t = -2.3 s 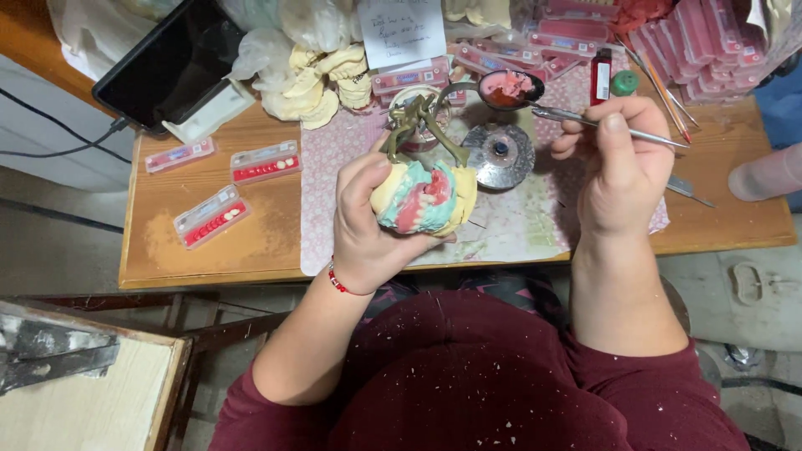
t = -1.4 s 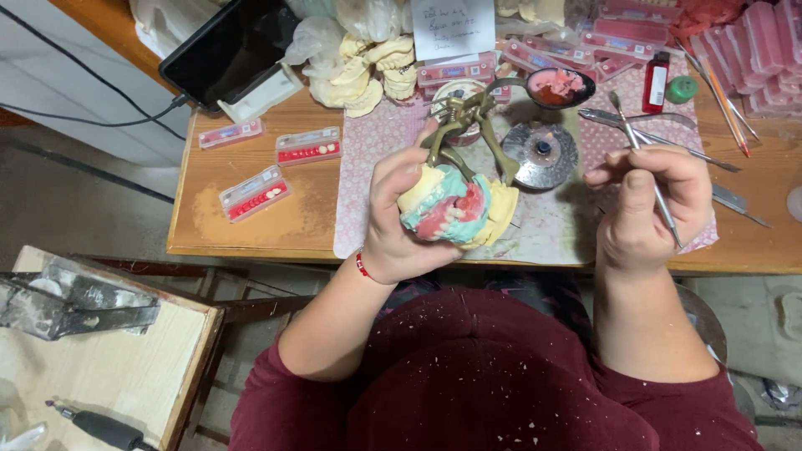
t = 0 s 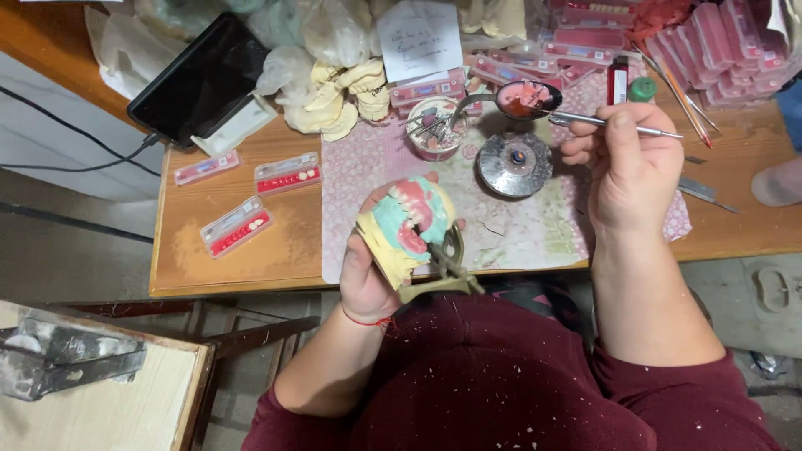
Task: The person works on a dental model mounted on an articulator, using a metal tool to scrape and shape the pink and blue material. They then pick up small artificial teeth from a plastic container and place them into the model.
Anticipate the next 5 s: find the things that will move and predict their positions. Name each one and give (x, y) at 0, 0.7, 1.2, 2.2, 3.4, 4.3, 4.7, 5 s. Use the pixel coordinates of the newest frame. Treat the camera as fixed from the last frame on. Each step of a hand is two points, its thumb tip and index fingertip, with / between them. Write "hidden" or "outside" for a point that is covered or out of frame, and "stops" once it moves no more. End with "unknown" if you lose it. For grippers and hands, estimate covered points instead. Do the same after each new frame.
dental model on brass articulator: (414, 238) (433, 236) stops
metal wax carving tool: (606, 124) (597, 147) (589, 151) (541, 208) (538, 202) (533, 205) (538, 204) (542, 201)
left hand: (358, 242)/(400, 189) (384, 207)/(414, 183) (390, 204)/(418, 181) (394, 207)/(419, 182) (392, 202)/(419, 181) stops
right hand: (620, 109)/(606, 115) (620, 133)/(601, 139) (609, 139)/(597, 145) (559, 203)/(547, 201) (566, 193)/(543, 193) (560, 203)/(535, 201) (569, 196)/(538, 198) (570, 193)/(542, 194)

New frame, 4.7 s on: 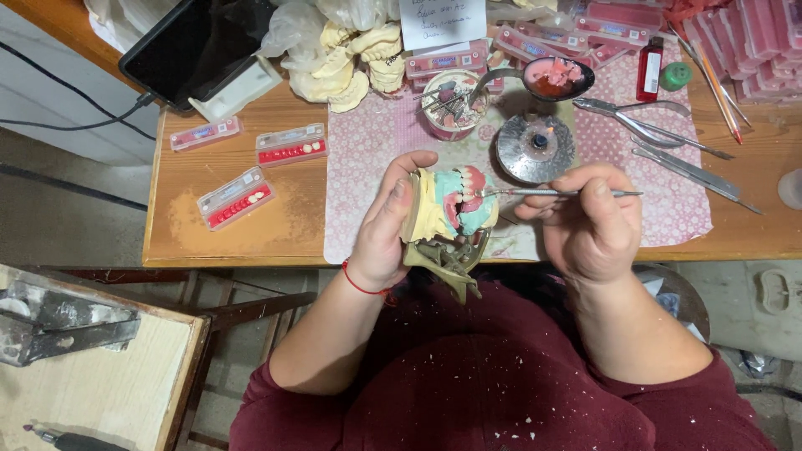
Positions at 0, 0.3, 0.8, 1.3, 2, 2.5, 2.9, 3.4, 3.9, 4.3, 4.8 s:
metal wax carving tool: (560, 192) (563, 189) (563, 188) (563, 211) (563, 200) (559, 190) (562, 188) (557, 194) (581, 174) (658, 118) (667, 123)
right hand: (595, 185)/(561, 185) (596, 182)/(564, 181) (601, 180)/(568, 180) (586, 213)/(560, 208) (589, 205)/(560, 200) (595, 187)/(556, 182) (598, 185)/(561, 180) (590, 190)/(552, 185) (613, 167)/(574, 160) (675, 106)/(661, 108) (684, 117)/(672, 117)

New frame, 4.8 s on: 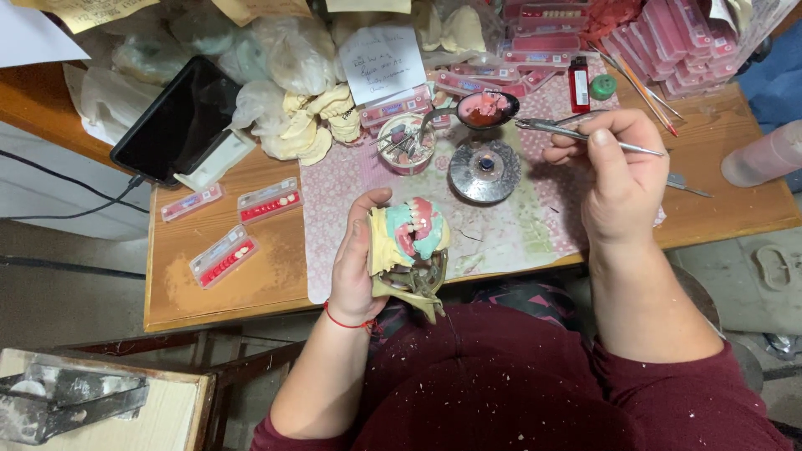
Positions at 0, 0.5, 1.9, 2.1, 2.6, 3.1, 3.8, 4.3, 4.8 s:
dental model on brass articulator: (410, 249) (399, 243) (100, 399) (171, 343) (307, 260) (360, 262) (379, 262) (369, 288) (354, 222)
metal wax carving tool: (586, 137) (581, 148) (564, 184) stops
left hand: (360, 221)/(386, 196) (352, 225)/(373, 196) outside/(60, 359) (76, 399)/(115, 319) (330, 315)/(221, 246) (388, 298)/(299, 267) (392, 318)/(324, 254) (347, 273)/(348, 233) (336, 203)/(322, 179)
right hand: (595, 130)/(588, 131) (586, 195)/(572, 139) (297, 398)/(294, 400) (310, 340)/(307, 329) (370, 337)/(340, 261) (386, 326)/(406, 202) (404, 334)/(407, 247) (410, 339)/(388, 258) (385, 286)/(388, 232)

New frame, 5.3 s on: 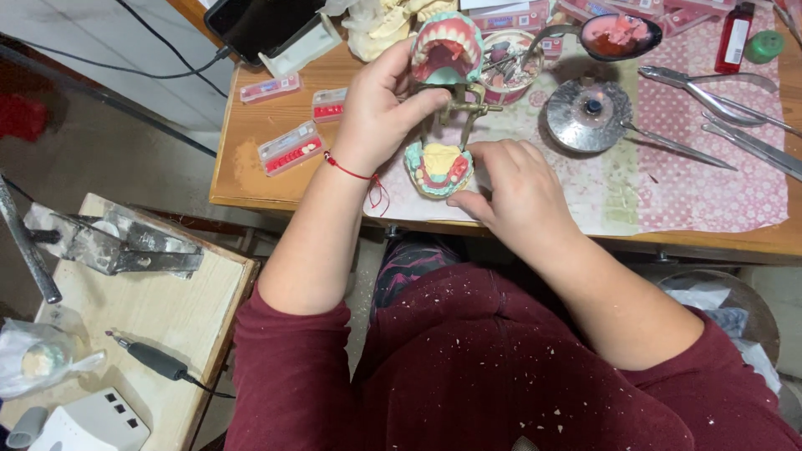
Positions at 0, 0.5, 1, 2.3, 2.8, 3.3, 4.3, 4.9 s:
dental model on brass articulator: (444, 118) (445, 115) (469, 128) (464, 115) stops
metal wax carving tool: (680, 148) (682, 149) (676, 160) (660, 134) stops
left hand: (449, 96)/(443, 46) (479, 95)/(437, 100) (498, 76)/(475, 95) (485, 69)/(469, 91) (485, 70)/(473, 75) (486, 73)/(470, 79) (487, 72)/(452, 104) (487, 71)/(468, 102)
right hand: (450, 201)/(472, 151) (665, 147)/(692, 151) (659, 150)/(683, 136) (668, 126)/(647, 122) (671, 128)/(651, 126) (672, 128)/(653, 128) (670, 128)/(650, 127) (665, 127)/(648, 128)

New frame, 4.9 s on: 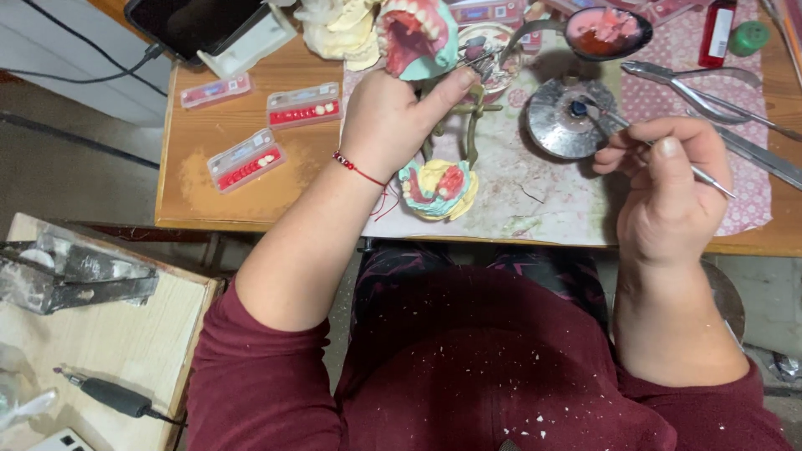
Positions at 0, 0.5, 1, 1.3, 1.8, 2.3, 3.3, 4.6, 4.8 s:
metal wax carving tool: (659, 148) (518, 231) (515, 230) (514, 233) (506, 230) (507, 233) (511, 227) (700, 88) (594, 170)
left hand: (466, 77)/(445, 107) (471, 80)/(407, 119) (469, 80)/(436, 96) (468, 81)/(429, 103) (469, 81)/(426, 104) (469, 82)/(425, 106) (470, 83)/(411, 112) (449, 63)/(414, 104) (448, 65)/(413, 88)
right hand: (662, 136)/(642, 135) (521, 248)/(495, 219) (517, 244)/(491, 221) (516, 244)/(488, 224) (512, 257)/(484, 225) (515, 252)/(487, 227) (515, 250)/(486, 217) (735, 84)/(705, 75) (610, 172)/(585, 159)

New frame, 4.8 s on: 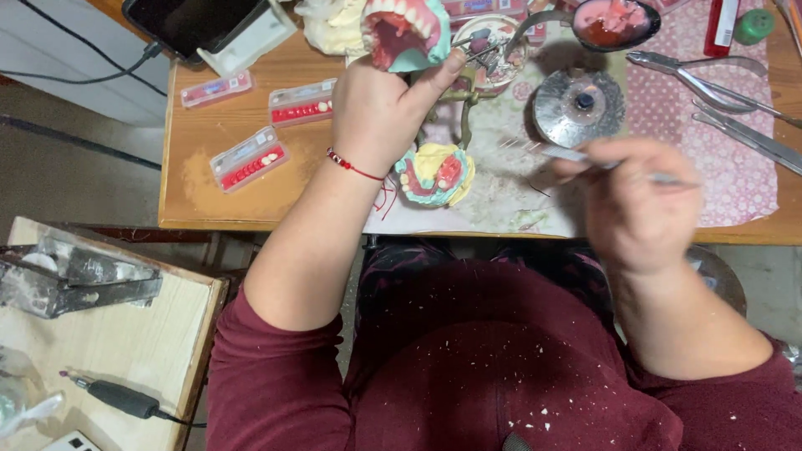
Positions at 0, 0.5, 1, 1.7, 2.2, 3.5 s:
metal wax carving tool: (604, 164) (525, 201) (531, 209) (535, 204) (586, 173) (679, 143)
left hand: (455, 60)/(419, 84) (458, 60)/(403, 104) (459, 63)/(402, 102) (462, 64)/(407, 101) (466, 70)/(422, 100) (470, 88)/(426, 98)
right hand: (620, 166)/(595, 153) (533, 214)/(511, 198) (533, 219)/(511, 204) (534, 213)/(513, 199) (589, 178)/(571, 162) (679, 146)/(674, 136)

